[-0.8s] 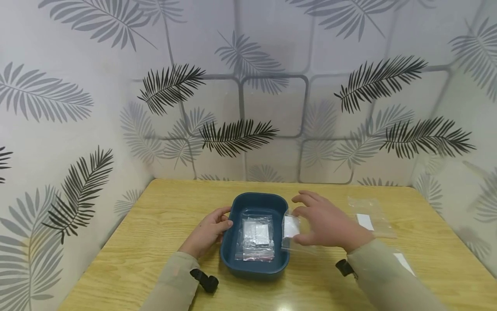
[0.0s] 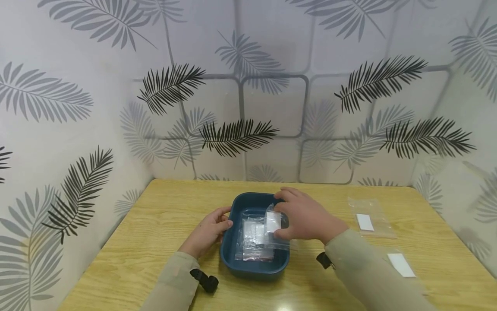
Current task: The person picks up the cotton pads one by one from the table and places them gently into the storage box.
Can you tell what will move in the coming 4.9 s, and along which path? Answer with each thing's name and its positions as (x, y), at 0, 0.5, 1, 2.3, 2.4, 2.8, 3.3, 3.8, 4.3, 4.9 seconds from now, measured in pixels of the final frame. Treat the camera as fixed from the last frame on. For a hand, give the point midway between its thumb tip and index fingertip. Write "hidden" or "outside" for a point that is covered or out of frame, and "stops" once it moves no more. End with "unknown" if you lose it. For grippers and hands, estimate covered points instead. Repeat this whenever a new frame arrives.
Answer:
cotton pad in clear plastic bag: (274, 224) (266, 223) (261, 221) (261, 233) stops
right hand: (274, 218) (267, 216) (261, 215) (272, 213) (274, 213) (284, 212) (297, 212) (313, 214) (332, 214) (353, 215)

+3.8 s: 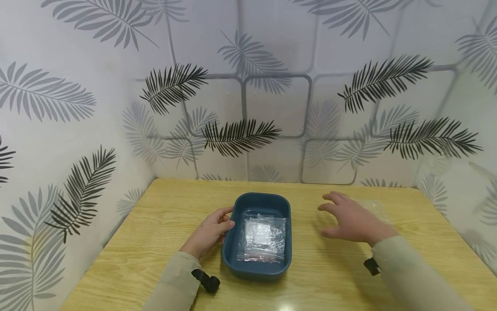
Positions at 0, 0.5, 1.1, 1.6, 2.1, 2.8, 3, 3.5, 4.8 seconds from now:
cotton pad in clear plastic bag: (374, 209) (374, 209) (374, 209) (366, 223) (367, 225) (366, 226) (360, 223) (335, 220) (279, 221)
right hand: (316, 215) (335, 215) (356, 216) (358, 219) (356, 223) (355, 225) (350, 222) (328, 217) (277, 218)

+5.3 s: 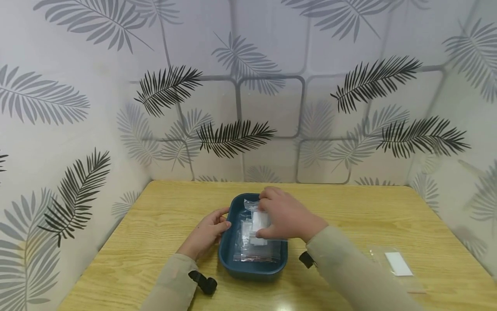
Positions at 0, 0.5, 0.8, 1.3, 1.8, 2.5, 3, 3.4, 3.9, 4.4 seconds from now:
cotton pad in clear plastic bag: (260, 222) (254, 223) (253, 227) (255, 232) stops
right hand: (259, 218) (252, 219) (251, 218) (260, 217) (277, 217) (317, 223) (342, 230) (365, 241) (374, 250) (378, 255)

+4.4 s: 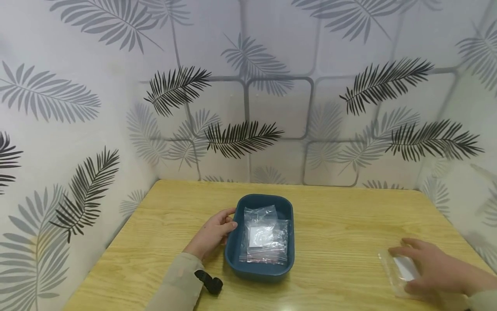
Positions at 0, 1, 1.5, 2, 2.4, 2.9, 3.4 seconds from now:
cotton pad in clear plastic bag: (406, 268) (400, 260) (372, 250) (316, 231) (284, 229) (260, 230) (256, 235)
right hand: (387, 259) (380, 253) (353, 243) (304, 227) (275, 225) (253, 225) (248, 222)

